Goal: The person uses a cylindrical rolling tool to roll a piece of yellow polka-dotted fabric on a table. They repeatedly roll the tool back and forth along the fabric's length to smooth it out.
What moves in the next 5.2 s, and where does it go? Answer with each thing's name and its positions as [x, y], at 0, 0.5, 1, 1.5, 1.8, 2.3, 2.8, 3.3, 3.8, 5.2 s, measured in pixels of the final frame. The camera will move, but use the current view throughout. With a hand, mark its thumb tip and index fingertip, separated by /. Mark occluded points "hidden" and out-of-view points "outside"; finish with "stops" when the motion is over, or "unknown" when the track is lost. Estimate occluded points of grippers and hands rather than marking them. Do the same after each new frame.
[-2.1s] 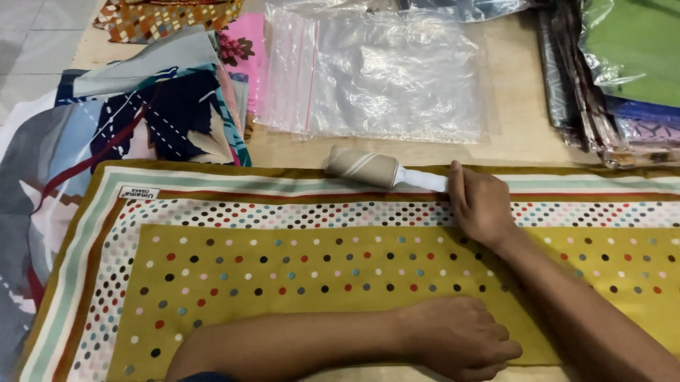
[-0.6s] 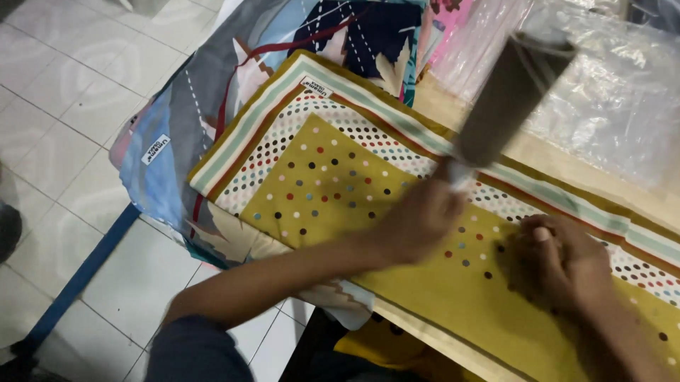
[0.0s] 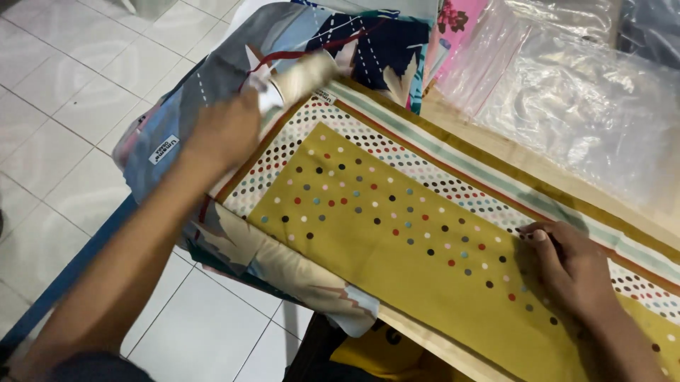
lint roller with white handle: [289, 86] [272, 161] [268, 124] [208, 183] [265, 209] [288, 179] [224, 94] [219, 130] [264, 167] [448, 153]
left hand: [251, 114]/[247, 101] [244, 198]/[233, 195] [243, 162]/[231, 152] [186, 230]/[170, 233] [240, 265]/[227, 263] [260, 215]/[249, 214] [221, 147]/[205, 142] [213, 181]/[198, 190] [263, 237]/[251, 215] [352, 221]/[293, 166]
right hand: [541, 238]/[526, 238] [541, 235]/[528, 233] [538, 235]/[526, 233] [540, 237]/[530, 236] [542, 237]/[537, 238] [537, 237]/[536, 237] [537, 238]/[539, 234] [536, 240]/[532, 241] [535, 241]/[534, 236] [490, 194]/[500, 177]

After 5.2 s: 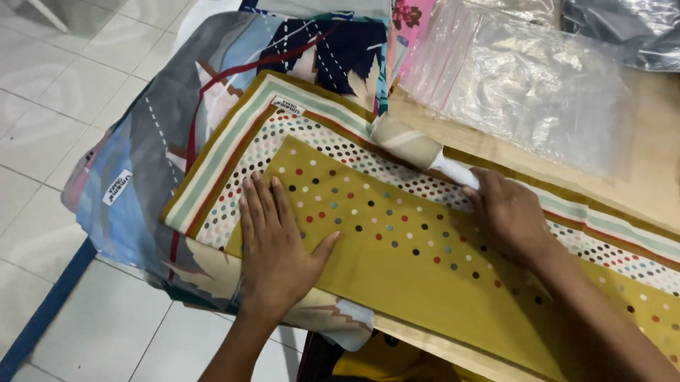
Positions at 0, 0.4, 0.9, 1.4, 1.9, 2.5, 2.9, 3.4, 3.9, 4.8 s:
lint roller with white handle: [423, 152] [412, 183] [416, 184] [537, 247] [591, 263] [643, 193] [649, 208] [609, 239] [635, 201] [627, 219]
left hand: [336, 231]/[269, 181] [334, 236]/[267, 182] [333, 238]/[268, 184] [340, 249]/[295, 188] outside outside outside outside outside outside
right hand: [468, 188]/[475, 171] [457, 208]/[452, 204] [469, 191]/[469, 192] [637, 230]/[619, 229] outside/[658, 242] outside outside outside outside outside

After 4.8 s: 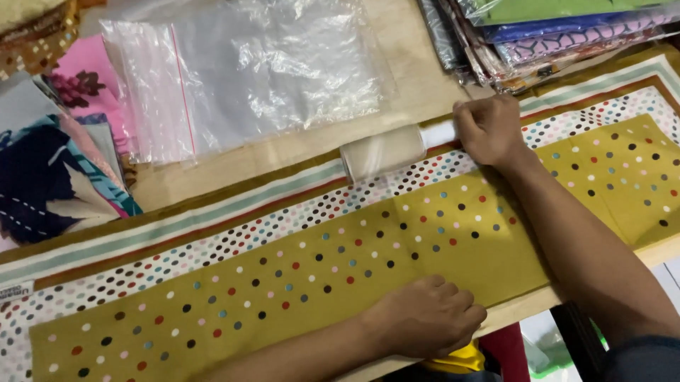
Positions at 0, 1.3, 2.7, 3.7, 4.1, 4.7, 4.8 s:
lint roller with white handle: [402, 147] [382, 173] [397, 205] [362, 155] [376, 161] [369, 176] [373, 180]
left hand: [474, 327]/[461, 316] [469, 338]/[463, 325] [470, 341]/[464, 329] [466, 349]/[463, 335] [470, 349]/[463, 336] stops
right hand: [459, 109]/[457, 132] [436, 130]/[440, 165] [445, 145]/[465, 178] [434, 134]/[436, 166] [435, 137]/[439, 162] [406, 181]/[427, 164] [406, 183]/[433, 175]

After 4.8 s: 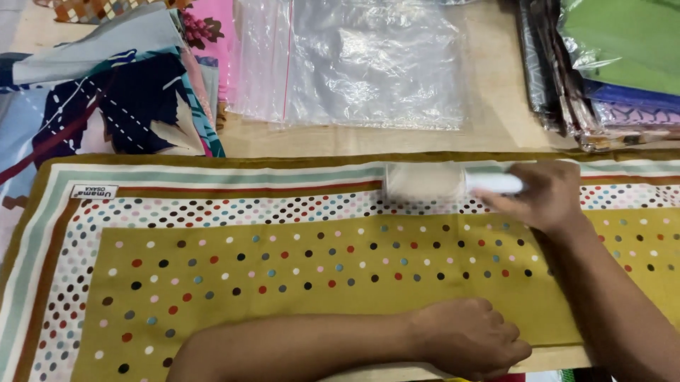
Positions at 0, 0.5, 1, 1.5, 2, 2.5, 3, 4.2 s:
lint roller with white handle: [444, 181] [441, 211] [446, 215] [434, 204] [416, 224] [426, 211] [419, 218] [431, 188]
left hand: [505, 363]/[499, 349] [506, 365]/[501, 351] [505, 367]/[501, 353] [502, 361]/[501, 349] [501, 354]/[505, 345] [501, 356]/[504, 346] [497, 356]/[506, 348] [493, 348]/[502, 343]
right hand: [478, 192]/[504, 192] [469, 212]/[500, 204] [474, 217]/[475, 196] [462, 208]/[460, 188] [449, 231]/[441, 206] [457, 222]/[453, 199] [450, 227]/[448, 204] [461, 198]/[464, 179]

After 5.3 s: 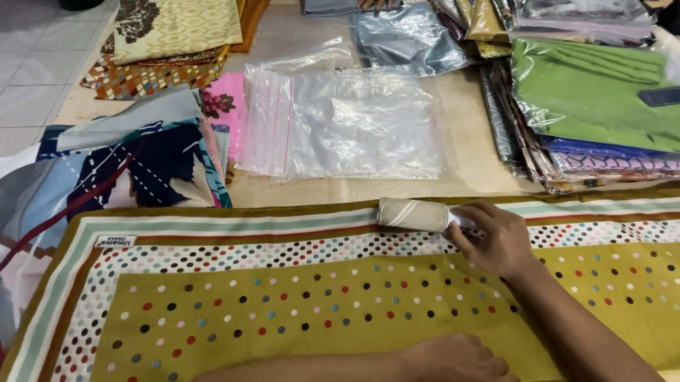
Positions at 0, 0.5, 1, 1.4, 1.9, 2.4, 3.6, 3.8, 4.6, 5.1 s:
lint roller with white handle: [425, 216] [427, 242] [421, 247] [422, 244] [421, 217] [419, 231] [402, 225] [415, 249] [419, 235] [415, 222]
left hand: outside/[505, 377] [489, 377]/[484, 370] outside/[505, 377] outside/[502, 376] outside/[501, 377] outside/[503, 377] outside/[490, 378] stops
right hand: [450, 225]/[456, 209] [451, 247]/[451, 228] [447, 249]/[442, 226] [446, 250]/[444, 227] [448, 228]/[452, 212] [447, 238]/[446, 221] [432, 233]/[432, 215] [444, 248]/[440, 230] [448, 240]/[444, 219] [443, 231]/[443, 212]

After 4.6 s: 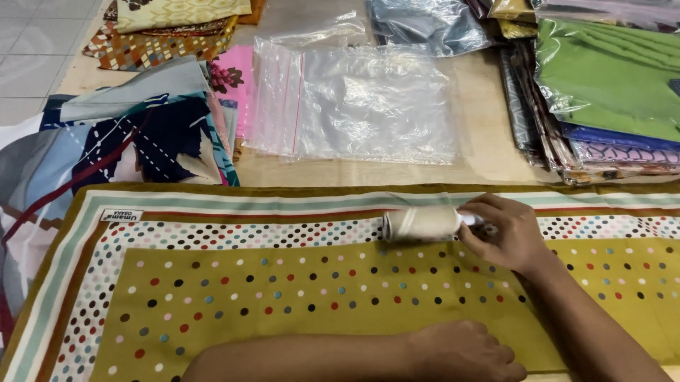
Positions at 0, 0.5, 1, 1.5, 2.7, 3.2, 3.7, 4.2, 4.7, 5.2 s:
lint roller with white handle: [432, 223] [428, 210] [433, 210] [440, 244] [432, 193] [437, 198] [451, 224] [453, 227] [443, 212] [445, 215]
right hand: [462, 229]/[459, 207] [456, 220]/[458, 200] [464, 217]/[463, 198] [465, 245]/[462, 227] [460, 206]/[465, 189] [463, 206]/[465, 191] [477, 226]/[475, 208] [479, 226]/[472, 211] [471, 218]/[470, 200] [474, 221]/[473, 203]

